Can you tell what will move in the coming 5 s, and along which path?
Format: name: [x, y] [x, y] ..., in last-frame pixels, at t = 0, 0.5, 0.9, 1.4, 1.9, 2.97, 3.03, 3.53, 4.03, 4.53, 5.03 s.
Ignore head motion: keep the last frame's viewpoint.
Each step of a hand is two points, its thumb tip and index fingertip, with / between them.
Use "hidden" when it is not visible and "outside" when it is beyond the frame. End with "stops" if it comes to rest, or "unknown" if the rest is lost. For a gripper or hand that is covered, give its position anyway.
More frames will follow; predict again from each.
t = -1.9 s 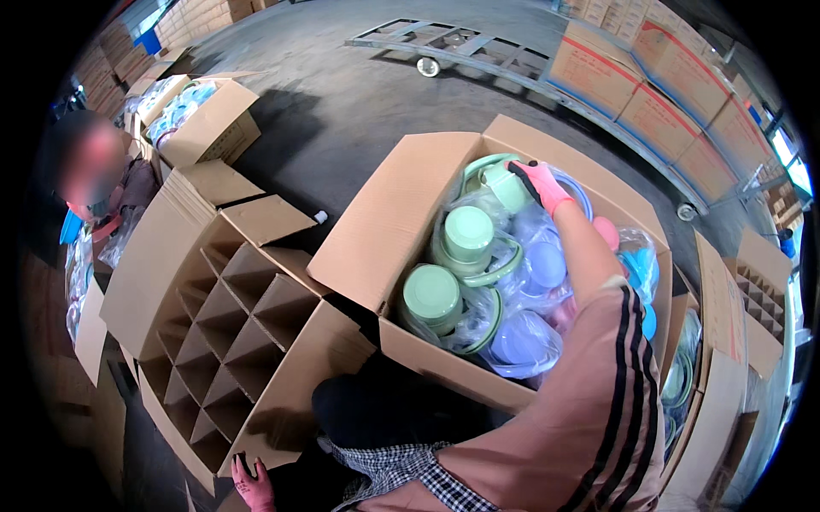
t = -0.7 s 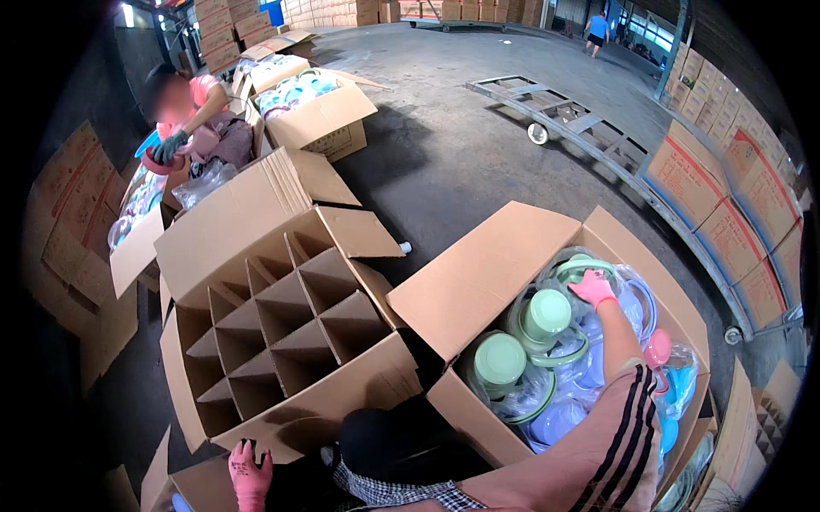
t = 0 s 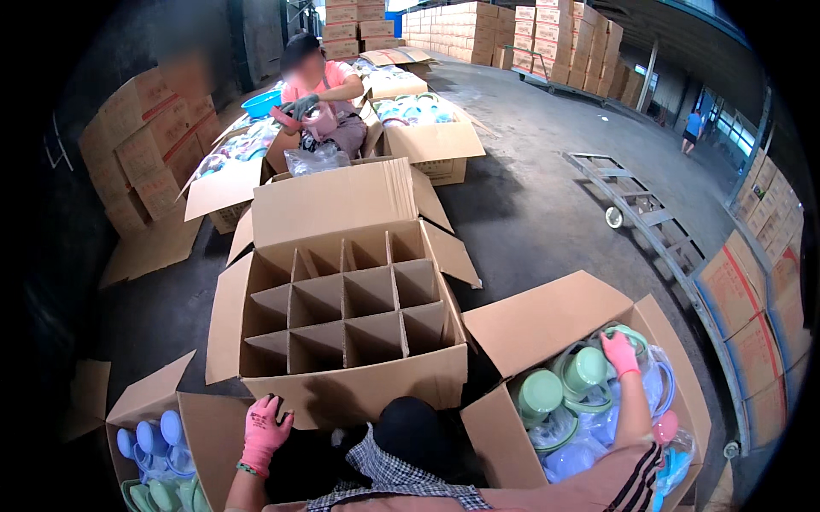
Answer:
open cardboard box with dividers: [346, 314] [346, 314] [346, 314] [350, 313] [341, 333] [356, 335] [352, 338] [348, 350] [250, 228] [340, 140] [649, 253]
left hand: [293, 413]/[283, 399] outside/[180, 442] [250, 511]/[226, 488] [271, 481]/[258, 468] [258, 416]/[268, 417] [297, 387]/[308, 384] [294, 396]/[303, 393] [293, 424]/[299, 423] [210, 275]/[225, 283] [278, 191]/[295, 208] [436, 196]/[445, 227]

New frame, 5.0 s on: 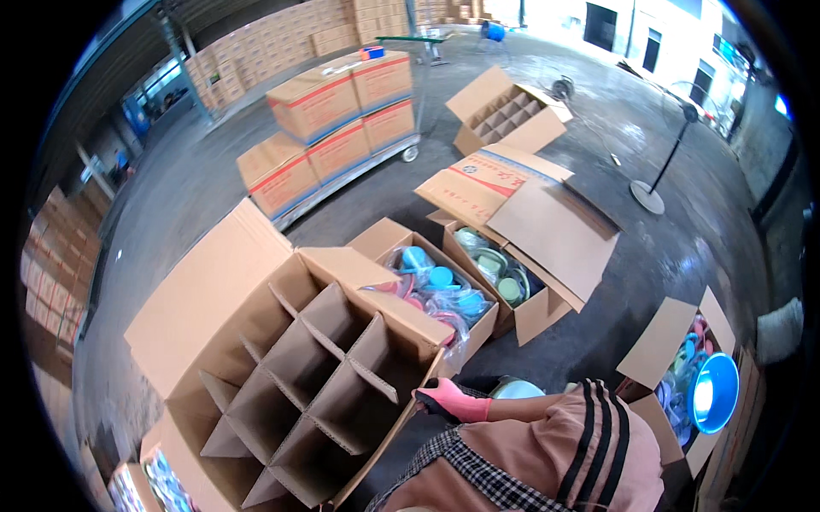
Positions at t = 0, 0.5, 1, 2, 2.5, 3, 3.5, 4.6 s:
open cardboard box with dividers: [301, 384] [358, 287] [366, 273] [369, 270] [352, 288] [391, 243] [384, 256] [384, 256]
light blue plastic stool: [516, 392] [522, 391] [527, 391] [541, 374] [560, 375] hidden hidden hidden
flattened carton with cardboard sheet: [528, 218] [528, 218] [528, 218] [528, 218] [528, 218] [528, 218] [528, 218] [550, 220]
left hand: [310, 492]/[320, 485] [344, 399]/[347, 391] [345, 352]/[334, 332] [385, 327]/[378, 309] [410, 333]/[405, 327] [490, 289]/[481, 279] [526, 298]/[515, 300] [523, 232]/[532, 239]
right hand: [411, 393]/[417, 400] [444, 302]/[458, 304] [544, 383]/[551, 388] [534, 358]/[536, 370] [568, 346]/[568, 356] [586, 368]/[587, 383] [592, 296]/[599, 310] [598, 208]/[592, 209]

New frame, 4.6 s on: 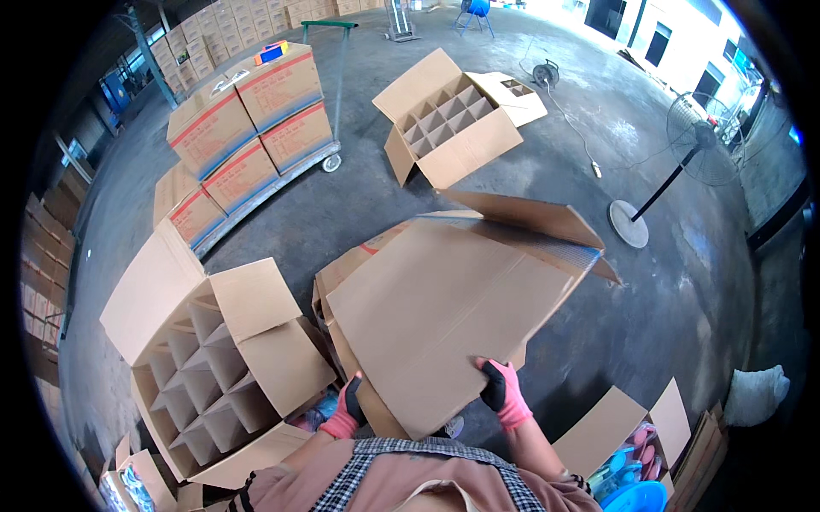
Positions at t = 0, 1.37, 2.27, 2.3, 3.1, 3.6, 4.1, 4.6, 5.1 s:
flattened carton with cardboard sheet: [448, 307] [558, 363] [628, 312] [633, 309] [745, 349] [754, 362] [773, 340] [797, 284] [778, 295]
left hand: [356, 371]/[379, 371] [511, 352]/[511, 357] [612, 285]/[612, 284] [617, 282]/[616, 281] [688, 285]/[683, 295] [720, 313]/[717, 321] [739, 309]/[737, 316] [764, 286]/[762, 291] [734, 293]/[724, 291]
right hand: [478, 361]/[473, 355] [584, 412]/[585, 402] [668, 330]/[678, 323] [672, 326]/[683, 320] [746, 357]/[744, 356] [759, 376]/[758, 375] [781, 360]/[780, 359] [803, 312]/[801, 311] [768, 318]/[767, 317]

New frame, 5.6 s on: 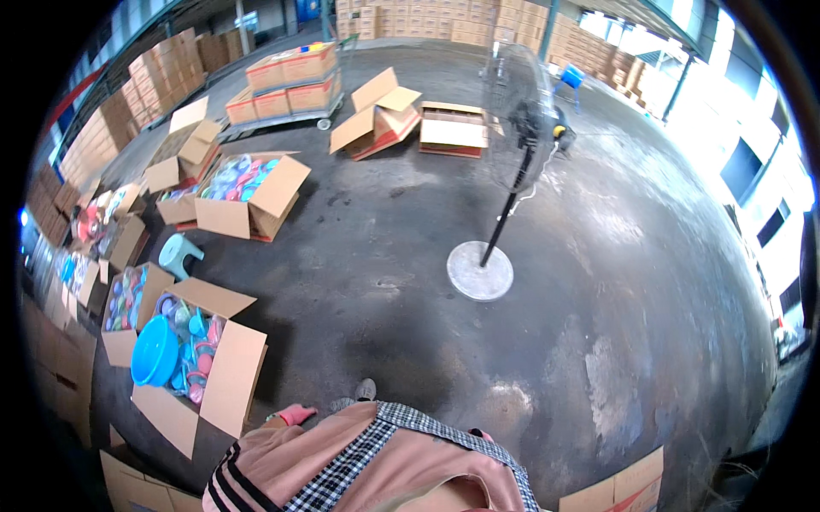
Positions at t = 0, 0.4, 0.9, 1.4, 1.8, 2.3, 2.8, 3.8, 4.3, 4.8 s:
open cardboard box with dividers: [378, 118] [378, 118] [378, 118] [378, 118] [378, 118] [378, 118] [373, 120] [378, 110] [371, 105] [334, 77]
open cardboard box with dividers: [452, 129] [452, 129] [452, 129] [452, 129] [452, 129] [452, 129] [452, 129] [453, 131] [434, 111] [385, 82]
left hand: [314, 413]/[309, 415] [266, 373]/[260, 375] [311, 219]/[312, 221] [259, 272]/[258, 278] [297, 138]/[296, 142] [351, 136]/[346, 136] [372, 128]/[367, 128] [348, 108]/[352, 108] [369, 91]/[364, 94] [319, 62]/[322, 67]
right hand: [465, 433]/[461, 435] [459, 381]/[463, 387] [411, 315]/[414, 323] [381, 204]/[383, 211] [387, 175]/[388, 182] [412, 164]/[411, 168] [417, 126]/[416, 131] [423, 141]/[424, 142] [443, 103]/[444, 107] [391, 71]/[391, 74]

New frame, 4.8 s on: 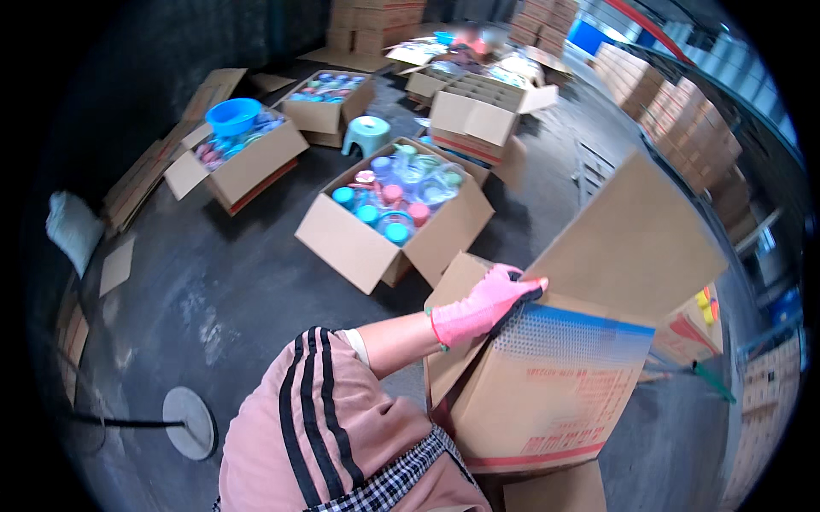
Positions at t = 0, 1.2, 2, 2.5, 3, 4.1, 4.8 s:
open cardboard box with dividers: [551, 358] [207, 147] [158, 123] [166, 111] [172, 137] [180, 146] [178, 74]
open cardboard box with dividers: [551, 493] [431, 166] [401, 159] [399, 126] stops
blue plastic basin: [233, 116] [233, 116] [233, 116] [233, 116] [238, 112] [314, 76] [316, 79]
left hand: [536, 282]/[521, 295] [125, 174]/[136, 177] [104, 139]/[105, 146] [117, 122]/[118, 128] [135, 123]/[133, 133] [157, 139]/[154, 150] [130, 76]/[130, 79]
right hand: outside [465, 139]/[485, 141] [359, 160]/[371, 158] [269, 128]/[269, 134] [252, 132]/[253, 139] [307, 110]/[308, 114] [246, 97]/[246, 102]

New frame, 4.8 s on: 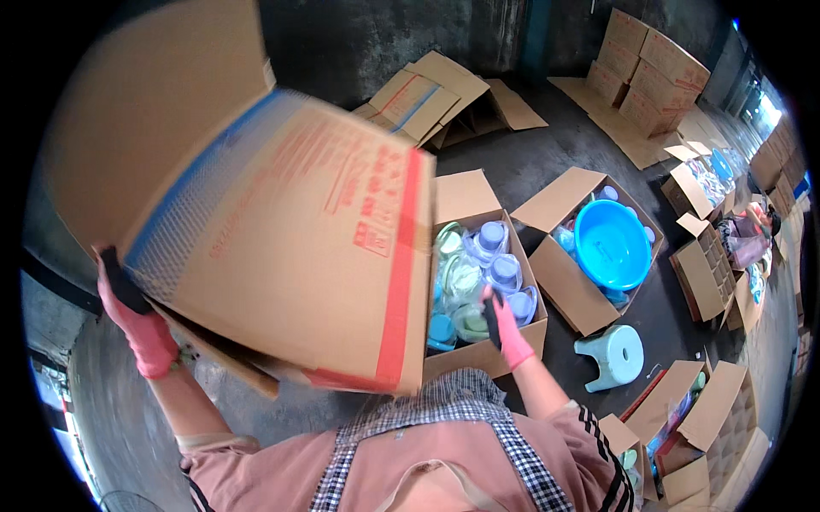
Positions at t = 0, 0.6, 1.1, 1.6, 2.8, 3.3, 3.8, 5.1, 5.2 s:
open cardboard box with dividers: [282, 237] [386, 317] [409, 216] [380, 211] [360, 220] [352, 209] [369, 215] [352, 235] [350, 238]
plain cardboard sheet: hidden hidden hidden hidden hidden hidden hidden [205, 416] [177, 411]
left hand: [101, 252]/[118, 230] [211, 171]/[219, 161] [313, 311]/[283, 275] [374, 326]/[368, 279] [247, 368]/[252, 353] [372, 303]/[363, 300] [368, 353]/[370, 358] [178, 450]/[166, 440] [149, 463]/[139, 457]
right hand: [489, 290]/[483, 289] [563, 353]/[570, 325] [528, 253]/[530, 249] [406, 298]/[416, 258] [483, 307]/[521, 262] [455, 374]/[453, 340] [469, 320]/[467, 291] [449, 186]/[466, 183] [444, 188]/[457, 185]

